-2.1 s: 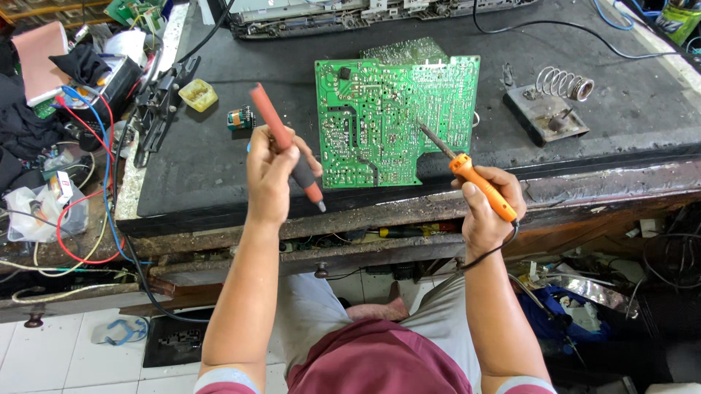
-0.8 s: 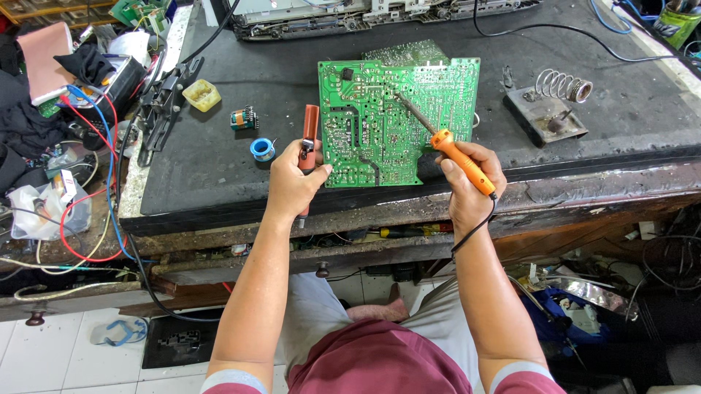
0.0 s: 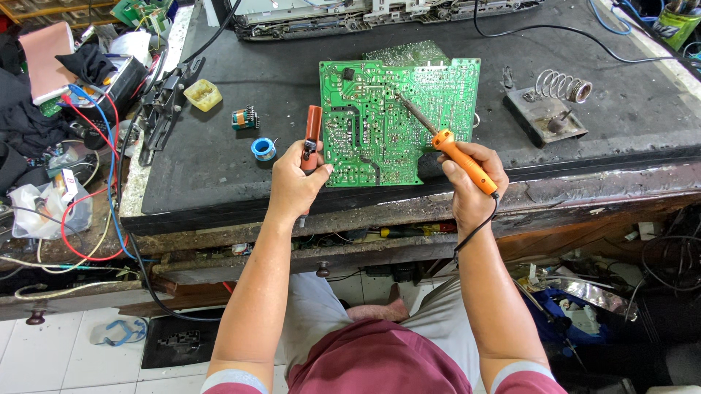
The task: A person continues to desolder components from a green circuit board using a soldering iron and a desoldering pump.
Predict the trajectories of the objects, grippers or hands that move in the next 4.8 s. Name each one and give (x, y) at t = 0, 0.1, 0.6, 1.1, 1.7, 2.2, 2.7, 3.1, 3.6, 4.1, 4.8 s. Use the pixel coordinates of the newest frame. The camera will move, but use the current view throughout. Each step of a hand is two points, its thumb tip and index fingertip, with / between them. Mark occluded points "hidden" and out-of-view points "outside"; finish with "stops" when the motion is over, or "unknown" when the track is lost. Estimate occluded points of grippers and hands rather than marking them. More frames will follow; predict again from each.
red desoldering pump: (310, 156) (309, 156) (311, 155) (313, 155) (301, 143) (352, 64) (374, 31) (377, 34) (423, 57) (368, 172) (315, 149)
left hand: (327, 167)/(322, 149) (327, 168)/(322, 149) (328, 169)/(321, 142) (330, 169)/(322, 131) (319, 154)/(310, 139) (374, 86)/(376, 69) (397, 48)/(399, 30) (398, 48)/(400, 36) (434, 73)/(432, 67) (361, 177)/(380, 201) (343, 158)/(332, 144)
right hand: (445, 161)/(462, 146) (445, 161)/(462, 146) (445, 159)/(462, 143) (444, 158)/(460, 143) (440, 159)/(457, 143) (437, 166)/(449, 149) (433, 169)/(446, 153) (433, 169)/(445, 153) (442, 172)/(455, 156) (452, 166)/(468, 152) (444, 162)/(461, 149)

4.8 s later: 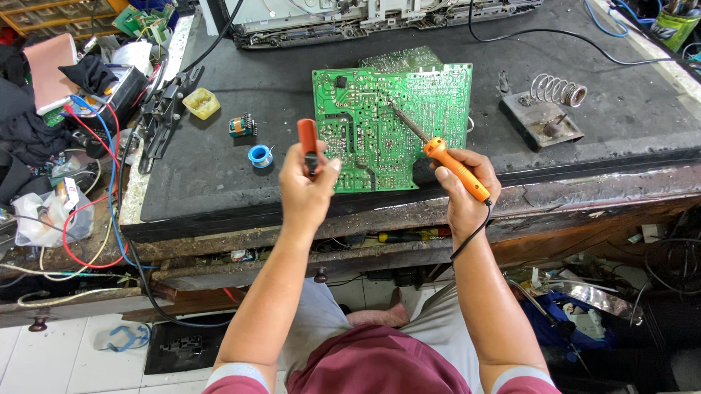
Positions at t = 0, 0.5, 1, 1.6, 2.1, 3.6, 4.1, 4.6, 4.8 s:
red desoldering pump: (310, 155) (310, 153) (312, 152) (328, 92) (357, 51) (333, 204) (330, 206) (326, 210) (325, 211)
left hand: (338, 164)/(327, 149) (326, 168)/(320, 152) (324, 165)/(315, 139) (352, 106)/(352, 87) (380, 63)/(381, 48) (359, 209)/(360, 200) unknown
right hand: (439, 166)/(455, 154) (436, 166)/(452, 153) (434, 171)/(449, 150) (437, 172)/(452, 153) (432, 175)/(448, 154) (442, 172)/(457, 158) (430, 184)/(444, 162) (451, 174)/(458, 155) (450, 169)/(460, 155)

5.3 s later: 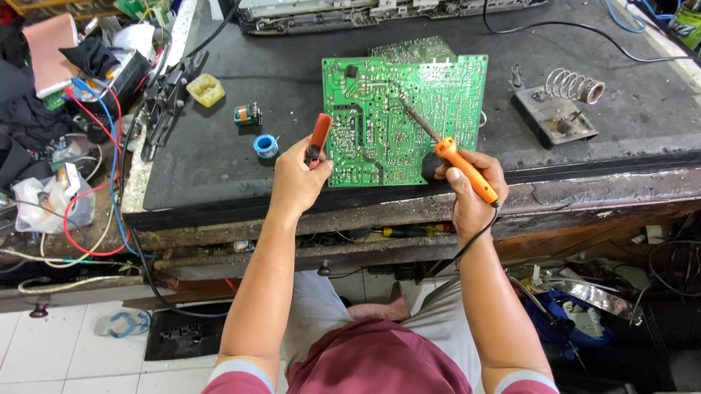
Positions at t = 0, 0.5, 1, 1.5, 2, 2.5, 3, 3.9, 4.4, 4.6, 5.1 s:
left hand: (330, 165)/(324, 160) (329, 164)/(325, 163) (332, 164)/(326, 165) (329, 164)/(325, 163) (331, 165)/(327, 143) (332, 162)/(329, 148) (331, 165)/(326, 139) stops
right hand: (450, 168)/(464, 154) (447, 167)/(461, 152) (451, 171)/(466, 155) (446, 172)/(461, 157) (454, 166)/(464, 151) (460, 166)/(469, 150) (456, 163)/(467, 148) (465, 163)/(472, 145) (461, 160)/(468, 144) (460, 161)/(468, 145) (437, 172)/(454, 156)

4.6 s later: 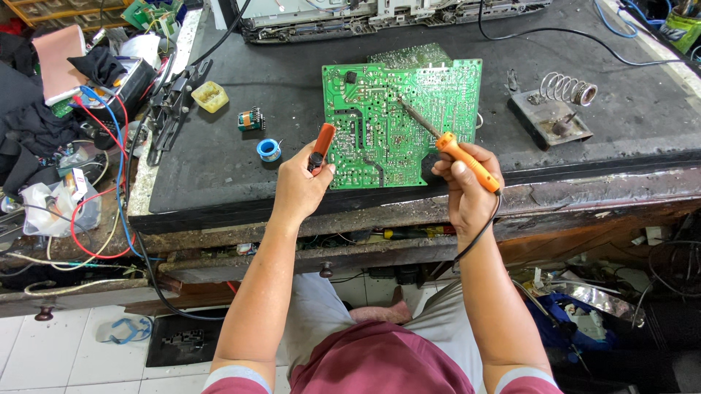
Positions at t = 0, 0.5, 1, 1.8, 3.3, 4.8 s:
orange soldering iron: (451, 148) (439, 157) (419, 162) (445, 154) (459, 132) (458, 134)
right hand: (458, 163)/(465, 148) (436, 174)/(452, 158) (407, 185)/(423, 160) (448, 168)/(459, 153) (469, 149)/(473, 128) (469, 150)/(471, 132)

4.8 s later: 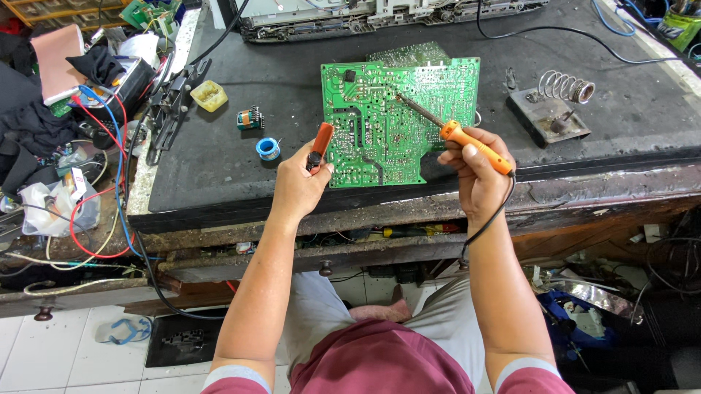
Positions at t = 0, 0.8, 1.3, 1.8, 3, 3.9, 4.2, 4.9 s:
orange soldering iron: (457, 134) (463, 128) (466, 119) (473, 102) (468, 44) (456, 227) (445, 264) (442, 264)
right hand: (468, 149)/(469, 131) (477, 144)/(477, 125) (479, 135)/(481, 113) (487, 115)/(486, 92) (489, 46)/(468, 33) (456, 244)/(450, 225) (447, 279)/(441, 272) (448, 279)/(441, 271)

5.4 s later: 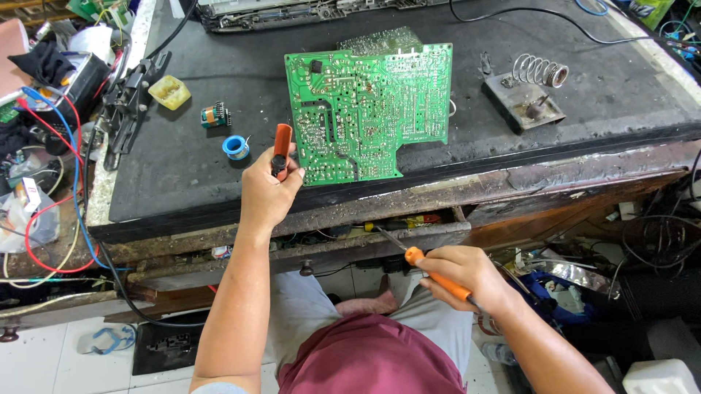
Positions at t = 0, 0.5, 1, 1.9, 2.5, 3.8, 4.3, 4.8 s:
orange soldering iron: (421, 262) (468, 189) (438, 189) (468, 160) (470, 163) (482, 128) (466, 70) (519, 77)
red desoldering pump: (280, 158) (281, 157) (281, 160) (284, 161) (285, 164) (279, 155) (276, 112) (284, 152)
large green circuit board: (369, 114) (368, 112) (370, 113) (374, 111) (374, 112) (371, 110) (371, 111) (396, 122)
left hand: (301, 173)/(295, 150) (300, 172)/(295, 151) (299, 175)/(295, 153) (300, 178)/(298, 160) (298, 180)/(297, 159) (300, 170)/(298, 158) (296, 131)/(295, 115) (304, 159)/(296, 155)
right hand: (424, 278)/(420, 267) (474, 191)/(481, 184) (442, 192)/(449, 185) (470, 191)/(479, 163) (469, 188)/(482, 166) (468, 152)/(483, 126) (439, 77)/(461, 49) (515, 107)/(523, 69)

